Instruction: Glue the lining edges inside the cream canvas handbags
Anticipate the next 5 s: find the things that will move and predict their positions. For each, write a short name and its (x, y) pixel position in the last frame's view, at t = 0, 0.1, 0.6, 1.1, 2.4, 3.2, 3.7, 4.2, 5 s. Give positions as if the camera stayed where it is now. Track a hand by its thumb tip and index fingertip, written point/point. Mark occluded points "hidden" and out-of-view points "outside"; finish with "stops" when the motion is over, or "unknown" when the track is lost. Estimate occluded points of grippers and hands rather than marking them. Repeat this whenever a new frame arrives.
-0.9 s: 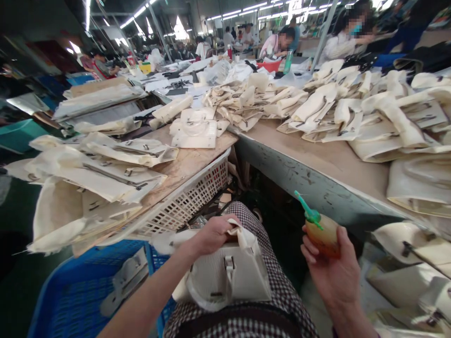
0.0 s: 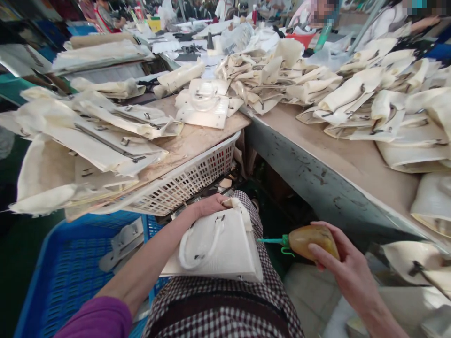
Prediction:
cream canvas handbag: (217, 244) (216, 243) (216, 243) (217, 244) (219, 244) (218, 243) (216, 255) (215, 261) (196, 272)
amber glue bottle with green nozzle: (310, 242) (311, 240) (302, 231) (307, 244) (305, 240) (311, 258) (337, 269) (326, 292) (316, 293)
left hand: (233, 216)/(233, 216) (233, 217)/(232, 216) (234, 216)/(236, 214) (236, 216)/(237, 214) (236, 216)/(237, 215) (237, 217)/(236, 216) (223, 218)/(226, 231) (213, 225)/(223, 236) (202, 268)/(217, 268)
right hand: (310, 246)/(314, 227) (309, 242)/(314, 225) (299, 235)/(305, 218) (306, 247)/(306, 226) (303, 246)/(306, 223) (308, 260)/(305, 240) (341, 267)/(330, 249) (324, 292)/(329, 272) (315, 284)/(314, 272)

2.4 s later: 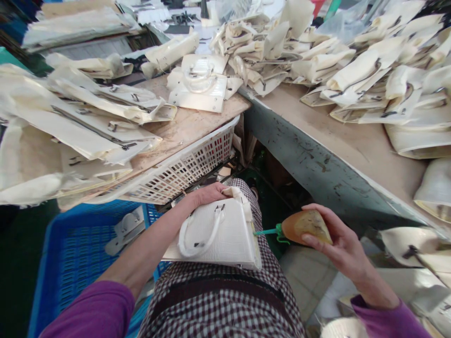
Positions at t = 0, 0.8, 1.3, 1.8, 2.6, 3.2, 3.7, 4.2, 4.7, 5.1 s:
cream canvas handbag: (217, 232) (216, 231) (213, 244) (213, 249) (193, 262) (191, 268) (190, 269) (190, 271) (185, 272) (190, 268)
amber glue bottle with green nozzle: (304, 228) (310, 245) (335, 256) (323, 277) (313, 277) (316, 273) (316, 268) (311, 270) (313, 270) (310, 272)
left hand: (234, 205)/(236, 203) (235, 206)/(234, 204) (221, 208)/(223, 220) (210, 215)/(221, 225) (199, 258)/(214, 258) (193, 269)/(207, 275) (190, 271)/(202, 279) (190, 271)/(200, 284) (194, 286)/(207, 272) (200, 283)/(211, 274)
right hand: (303, 234)/(307, 211) (307, 248)/(304, 228) (341, 254)/(329, 236) (321, 277)/(327, 257) (313, 270)/(312, 257) (313, 268)/(317, 254) (314, 264)/(316, 253) (311, 269)/(317, 254) (312, 261)/(314, 252) (309, 262)/(305, 255)

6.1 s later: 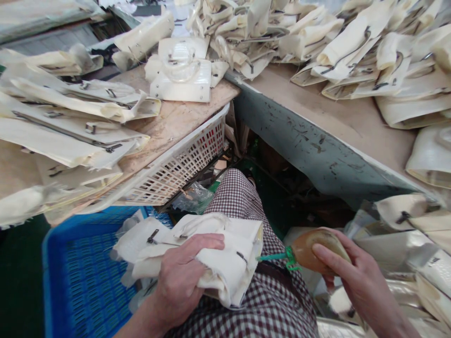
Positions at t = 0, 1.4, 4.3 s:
cream canvas handbag: (197, 255) (202, 253) (199, 215)
left hand: (215, 263)/(219, 271) (217, 259)/(220, 271) (259, 245)/(254, 247)

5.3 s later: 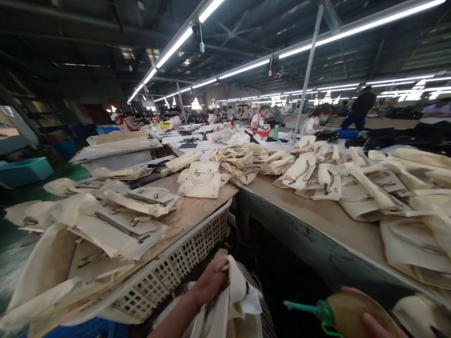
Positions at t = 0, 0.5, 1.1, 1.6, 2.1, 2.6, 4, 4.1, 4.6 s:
cream canvas handbag: (225, 305) outside outside outside outside outside stops
amber glue bottle with green nozzle: hidden outside outside (334, 321) (329, 326) outside outside outside outside
left hand: (234, 283)/(236, 288) (244, 294)/(254, 295) (249, 295)/(254, 302) (251, 291)/(257, 292) (258, 303)/(260, 310) (264, 303)/(267, 311) stops

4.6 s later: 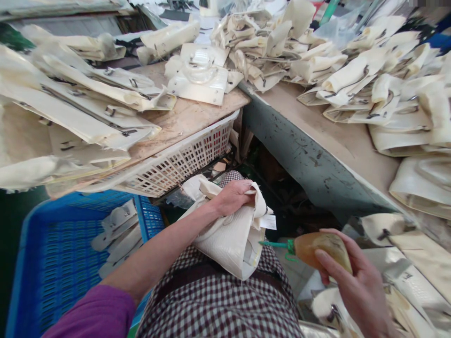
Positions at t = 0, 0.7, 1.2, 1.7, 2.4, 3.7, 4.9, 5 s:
cream canvas handbag: (230, 235) (220, 199) (181, 223) (167, 244) (165, 246) (163, 245) (155, 260) (154, 261)
amber glue bottle with green nozzle: (319, 253) (349, 256) (327, 255) (278, 230) (268, 226) (270, 229) (270, 238) (270, 240)
left hand: (258, 200)/(260, 206) (233, 171)/(239, 169) (213, 222)/(218, 228) (190, 255)/(189, 257) (187, 256)/(187, 258) (185, 262)/(186, 265) (183, 278)/(188, 276) (183, 277)/(188, 273)
right hand: (318, 247)/(323, 234) (357, 250)/(345, 237) (332, 250)/(325, 235) (276, 230)/(281, 217) (264, 224)/(267, 212) (267, 228)/(272, 215) (266, 232)/(270, 224) (266, 233)/(268, 225)

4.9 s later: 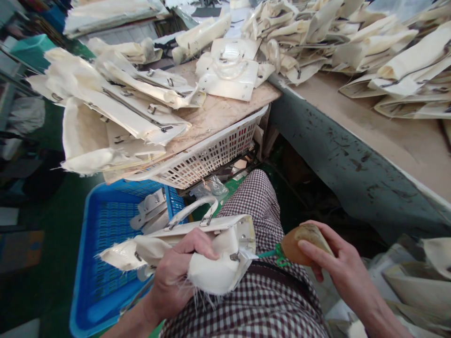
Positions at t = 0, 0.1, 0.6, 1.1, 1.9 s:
amber glue bottle with green nozzle: (304, 245) (303, 247) (304, 264) (308, 255) (306, 248)
right hand: (300, 238)/(302, 229) (300, 239)/(300, 231) (302, 254)/(298, 242) (305, 245)/(303, 236) (304, 242)/(308, 233)

